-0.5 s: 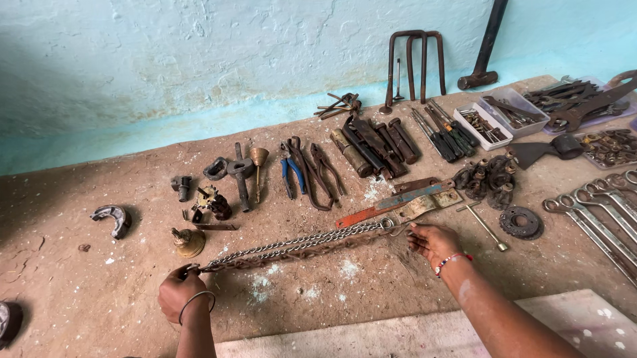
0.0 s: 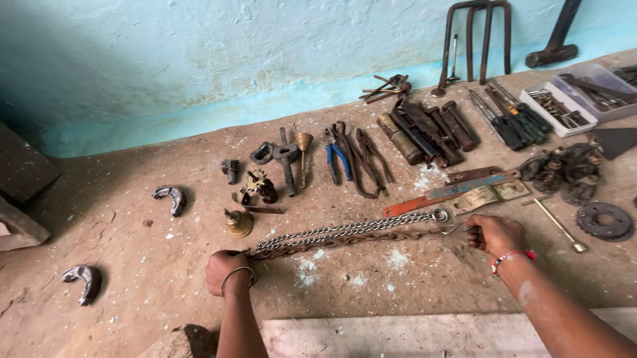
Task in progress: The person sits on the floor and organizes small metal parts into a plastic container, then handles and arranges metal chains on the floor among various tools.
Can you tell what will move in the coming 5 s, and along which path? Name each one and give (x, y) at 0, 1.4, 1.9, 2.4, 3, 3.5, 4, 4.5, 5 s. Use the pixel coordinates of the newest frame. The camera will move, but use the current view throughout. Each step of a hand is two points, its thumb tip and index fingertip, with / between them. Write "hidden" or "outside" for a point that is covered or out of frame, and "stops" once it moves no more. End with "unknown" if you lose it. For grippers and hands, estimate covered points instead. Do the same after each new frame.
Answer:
rusty large-link chain: hidden outside outside (383, 307) (444, 286) (361, 264) (358, 248) (356, 253) (357, 246)
left hand: (240, 254)/(234, 253) outside outside (348, 326)/(346, 303) (347, 262)/(342, 259) (277, 267)/(271, 269) (285, 274)/(281, 262) (312, 287)/(303, 261) (354, 286)/(352, 262)
right hand: (473, 219)/(473, 222) outside outside (443, 322)/(432, 318) (562, 268)/(556, 266) (448, 254)/(450, 247) (441, 254)/(437, 244) (401, 292)/(404, 256) (387, 295)/(390, 259)

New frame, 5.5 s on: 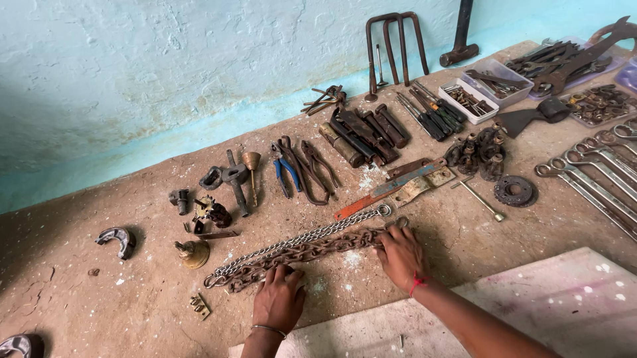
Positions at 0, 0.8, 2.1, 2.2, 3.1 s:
rusty twisted-link chain: hidden hidden outside outside (335, 292)
left hand: (302, 290)/(299, 274) (270, 304)/(269, 290) outside outside (282, 345)/(266, 351)
right hand: (378, 252)/(382, 243) (361, 259)/(351, 238) outside outside (398, 262)/(395, 251)

